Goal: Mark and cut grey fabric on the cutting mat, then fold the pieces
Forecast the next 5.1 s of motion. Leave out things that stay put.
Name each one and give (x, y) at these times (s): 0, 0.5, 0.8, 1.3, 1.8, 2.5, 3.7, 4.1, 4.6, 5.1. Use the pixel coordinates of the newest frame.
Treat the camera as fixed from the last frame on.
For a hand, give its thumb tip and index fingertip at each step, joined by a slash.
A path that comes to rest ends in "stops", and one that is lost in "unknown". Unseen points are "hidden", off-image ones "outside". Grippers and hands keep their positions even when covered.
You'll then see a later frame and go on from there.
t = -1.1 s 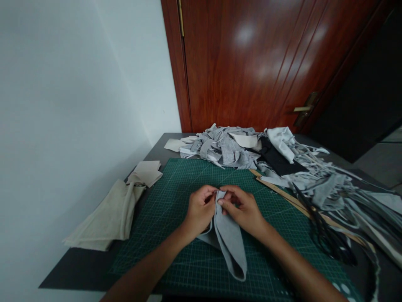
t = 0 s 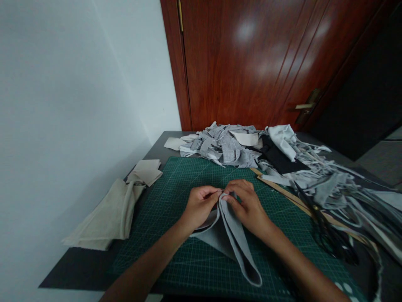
folded grey fabric piece: (231, 237) (229, 236) (229, 236) (228, 237) (230, 236) (240, 210) (236, 193) (230, 193) (236, 183) (247, 181)
left hand: (224, 192)/(225, 193) (224, 193)/(225, 197) (227, 196)/(227, 201) (224, 192)/(225, 197) (225, 194)/(226, 197) (223, 199)/(214, 178) (232, 202)/(214, 179) (219, 189)/(207, 176) (226, 211)/(220, 192) (221, 189)/(214, 204)
right hand: (225, 196)/(224, 196) (225, 196)/(224, 197) (226, 195)/(226, 197) (227, 196)/(222, 198) (224, 195)/(224, 189) (261, 175)/(257, 176) unknown

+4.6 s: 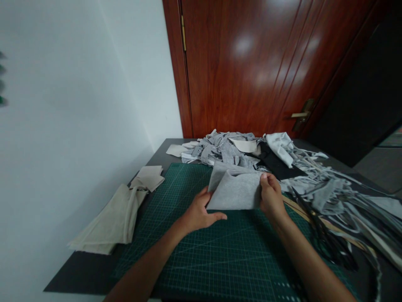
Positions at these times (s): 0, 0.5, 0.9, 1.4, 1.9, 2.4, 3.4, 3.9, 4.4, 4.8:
folded grey fabric piece: (235, 188) (245, 186) (231, 199) (238, 222) (235, 238) (235, 244) (215, 193) (214, 188) stops
left hand: (226, 216)/(220, 197) (221, 194)/(214, 209) (219, 194)/(212, 182) (226, 208)/(228, 212) (234, 219)/(234, 222) (234, 217)/(230, 224) (204, 183)/(210, 185) (196, 183)/(206, 182) stops
right hand: (263, 173)/(260, 178) (276, 172)/(275, 174) (258, 178)/(257, 179) (245, 182)/(243, 183) (236, 192)/(232, 190) (230, 195)/(227, 194) (222, 196)/(231, 197) (213, 205)/(215, 195) (209, 211)/(212, 200) (210, 211)/(215, 208)

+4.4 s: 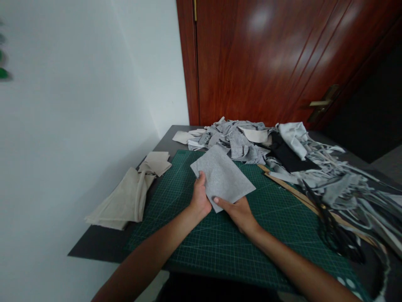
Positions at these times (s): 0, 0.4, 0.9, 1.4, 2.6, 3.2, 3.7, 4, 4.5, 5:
folded grey fabric piece: (222, 177) (223, 177) (220, 176) (217, 175) (236, 182) (234, 178) (217, 177) (221, 184) (224, 189) (228, 194)
left hand: (203, 170)/(210, 170) (204, 168)/(211, 169) (212, 170)/(211, 172) (209, 168)/(208, 169) (226, 186)/(224, 181) (218, 183)/(221, 176) (210, 184)/(221, 177) (218, 190)/(228, 184) (217, 178)/(218, 173) (202, 176)/(208, 172)
right hand: (216, 197)/(219, 187) (216, 197)/(221, 194) (213, 199)/(216, 196) (235, 177)/(231, 181) (243, 182)/(244, 181) (244, 181)/(246, 174) (242, 174)/(244, 173) (245, 179)/(248, 177) stops

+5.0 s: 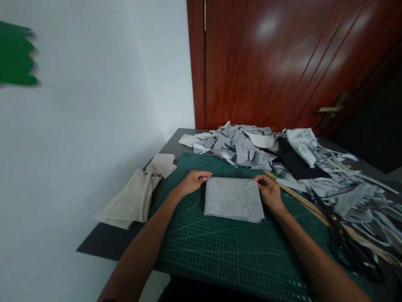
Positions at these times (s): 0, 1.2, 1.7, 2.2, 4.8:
folded grey fabric piece: (233, 199) (242, 201) (245, 199) (243, 200) (246, 199)
left hand: (207, 179)/(213, 175) (209, 191)/(215, 185) (215, 187)/(216, 183) (212, 186)/(214, 184) (212, 185)/(216, 188)

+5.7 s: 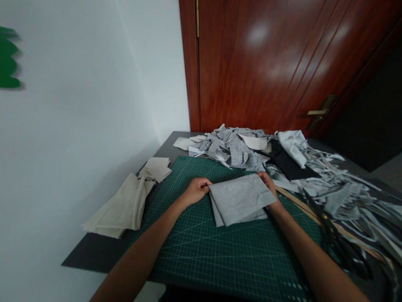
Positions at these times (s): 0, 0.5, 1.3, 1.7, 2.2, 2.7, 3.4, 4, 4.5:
folded grey fabric piece: (241, 200) (235, 201) (237, 205) (233, 202) (233, 202) (227, 201) (218, 193) stops
left hand: (209, 189)/(213, 189) (205, 186)/(213, 175) (205, 190)/(212, 193) (202, 186)/(210, 188) (227, 214)/(230, 194) (217, 216)/(222, 192) (212, 194)/(215, 182) (231, 218)/(232, 211) (233, 208)/(230, 211)

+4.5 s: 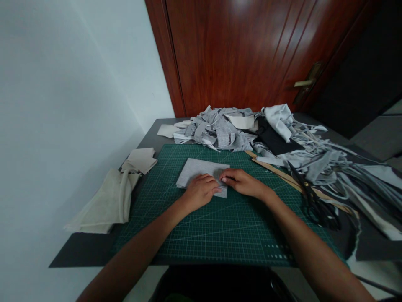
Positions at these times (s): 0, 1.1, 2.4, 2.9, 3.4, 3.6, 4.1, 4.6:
left hand: (220, 189)/(217, 192) (211, 173)/(210, 178) (216, 177)/(214, 182) (215, 177)/(214, 185) (218, 182)/(219, 186) (219, 183)/(220, 186) (219, 180)/(217, 184) (218, 179)/(219, 182)
right hand: (224, 180)/(220, 185) (227, 186)/(222, 184) (217, 177)/(214, 174) (217, 178)/(220, 180) (221, 185)/(221, 185) (221, 184)/(222, 186) (218, 180)/(219, 179) (217, 181)/(219, 183)

